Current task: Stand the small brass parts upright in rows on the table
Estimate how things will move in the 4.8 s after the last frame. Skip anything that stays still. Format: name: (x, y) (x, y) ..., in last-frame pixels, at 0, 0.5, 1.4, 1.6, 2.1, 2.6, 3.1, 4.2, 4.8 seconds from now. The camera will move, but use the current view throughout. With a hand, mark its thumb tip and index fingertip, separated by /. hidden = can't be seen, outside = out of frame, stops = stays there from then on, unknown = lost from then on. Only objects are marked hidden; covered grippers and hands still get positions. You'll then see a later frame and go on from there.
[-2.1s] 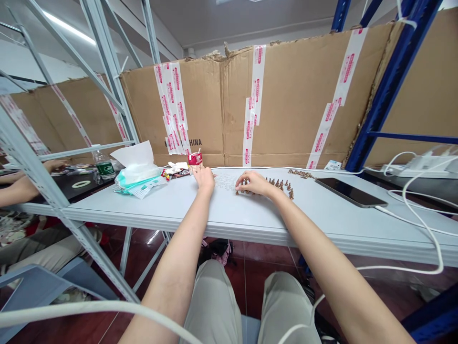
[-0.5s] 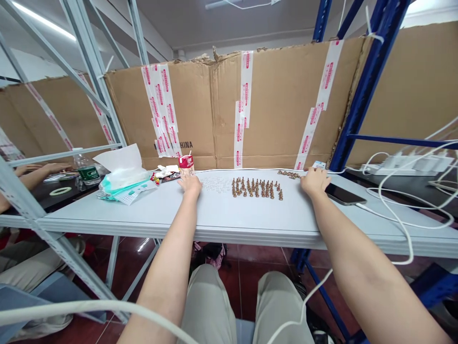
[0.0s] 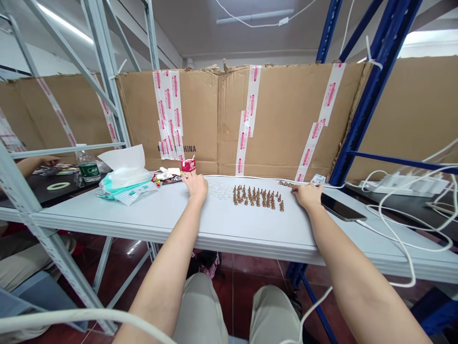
small brass part: (293, 190) (285, 188) (251, 187) (251, 184) (250, 181) (251, 180) (252, 180) stops
left hand: (203, 179)/(201, 180) (211, 178)/(208, 178) (251, 187)/(250, 186) (252, 186)/(251, 185) (253, 185)/(250, 183) (253, 185)/(250, 184) (250, 185)/(248, 186) (250, 184)/(250, 183) (256, 186)/(250, 184)
right hand: (294, 191)/(292, 192) (285, 188)/(285, 189) (252, 187)/(250, 191) (253, 183)/(253, 192) (254, 179)/(256, 189) stops

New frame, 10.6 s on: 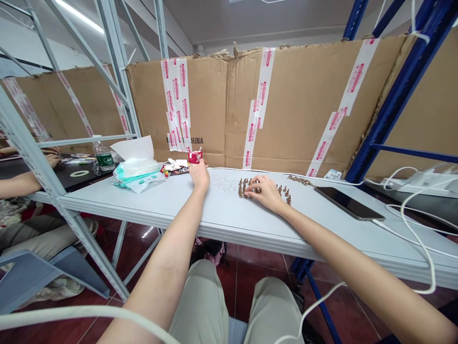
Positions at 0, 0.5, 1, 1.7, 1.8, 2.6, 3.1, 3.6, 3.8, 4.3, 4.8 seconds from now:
small brass part: hidden hidden hidden (304, 182) (303, 181) (275, 165) (245, 169) (249, 169) stops
left hand: (206, 165)/(206, 165) (211, 167)/(215, 160) (215, 166)/(218, 161) (220, 168)/(221, 163) (221, 167)/(222, 163) (230, 170)/(233, 165) (247, 171)/(244, 170) (247, 171)/(245, 170) (248, 171)/(247, 171) stops
right hand: (246, 192)/(246, 193) (245, 192)/(245, 193) (310, 182)/(309, 177) (304, 186)/(301, 182) (304, 186)/(302, 183) (275, 165)/(273, 164) (247, 168)/(250, 174) (251, 165)/(248, 175) (253, 166)/(250, 178) stops

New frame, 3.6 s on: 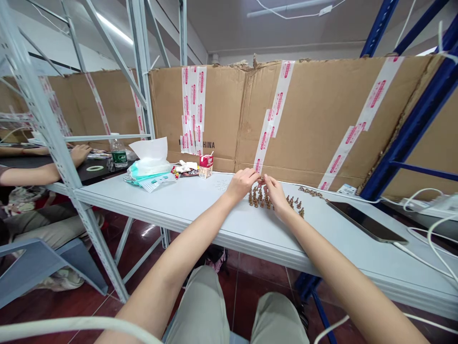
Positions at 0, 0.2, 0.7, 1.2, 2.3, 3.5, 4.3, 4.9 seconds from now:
right hand: (266, 174)/(260, 184) (267, 175)/(263, 187) (268, 177)/(264, 188) (266, 178)/(263, 188) (266, 179)/(262, 189) (269, 178)/(267, 190) stops

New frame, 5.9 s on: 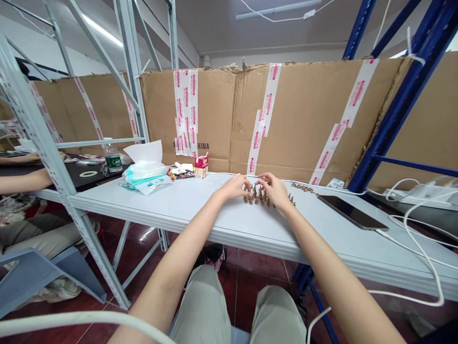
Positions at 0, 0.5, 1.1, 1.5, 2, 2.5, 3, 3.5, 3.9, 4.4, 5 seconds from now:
small brass part: (249, 192) (250, 200) (250, 200) (250, 201) (251, 202) (251, 202) (247, 203) (248, 204) (247, 204) (246, 201) (245, 199)
left hand: (251, 195)/(249, 193) (248, 201)/(248, 201) (249, 200)/(248, 203) (249, 200)/(247, 202) (249, 200)/(248, 202) (249, 200)/(248, 203) (249, 204)/(249, 203) (249, 205)/(248, 204) (248, 206)/(249, 205) (247, 199)/(248, 200) (221, 190)/(220, 189)
right hand: (260, 180)/(257, 178) (258, 189)/(258, 190) (256, 200)/(257, 201) (256, 202)/(257, 200) (275, 182)/(274, 183) (309, 193)/(306, 187) (307, 191)/(304, 186) (304, 190)/(303, 189) (303, 194)/(299, 194) stops

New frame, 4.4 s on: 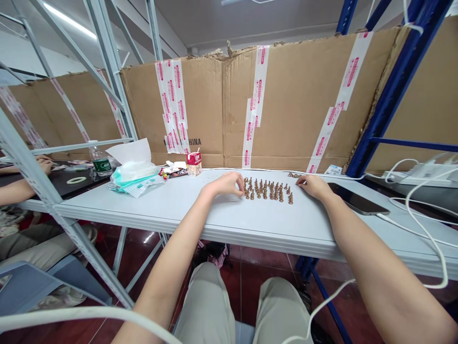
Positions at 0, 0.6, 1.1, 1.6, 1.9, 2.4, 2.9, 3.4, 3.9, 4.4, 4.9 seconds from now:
small brass part: (298, 183) (296, 184) (295, 183) (296, 183) (288, 172) (249, 170) (253, 171) stops
left hand: (242, 193)/(243, 194) (215, 186)/(214, 185) (208, 186)/(207, 185) (215, 188)/(213, 186) (229, 174)/(225, 172) (251, 176)/(249, 174) (252, 173)/(250, 173) (255, 173)/(252, 173) (252, 175)/(251, 173) stops
right hand: (299, 185)/(297, 186) (298, 184)/(295, 186) (298, 185)/(295, 186) (298, 185)/(295, 185) (287, 175)/(286, 174) (250, 173)/(252, 174) (256, 167)/(255, 179) (258, 169)/(257, 180) stops

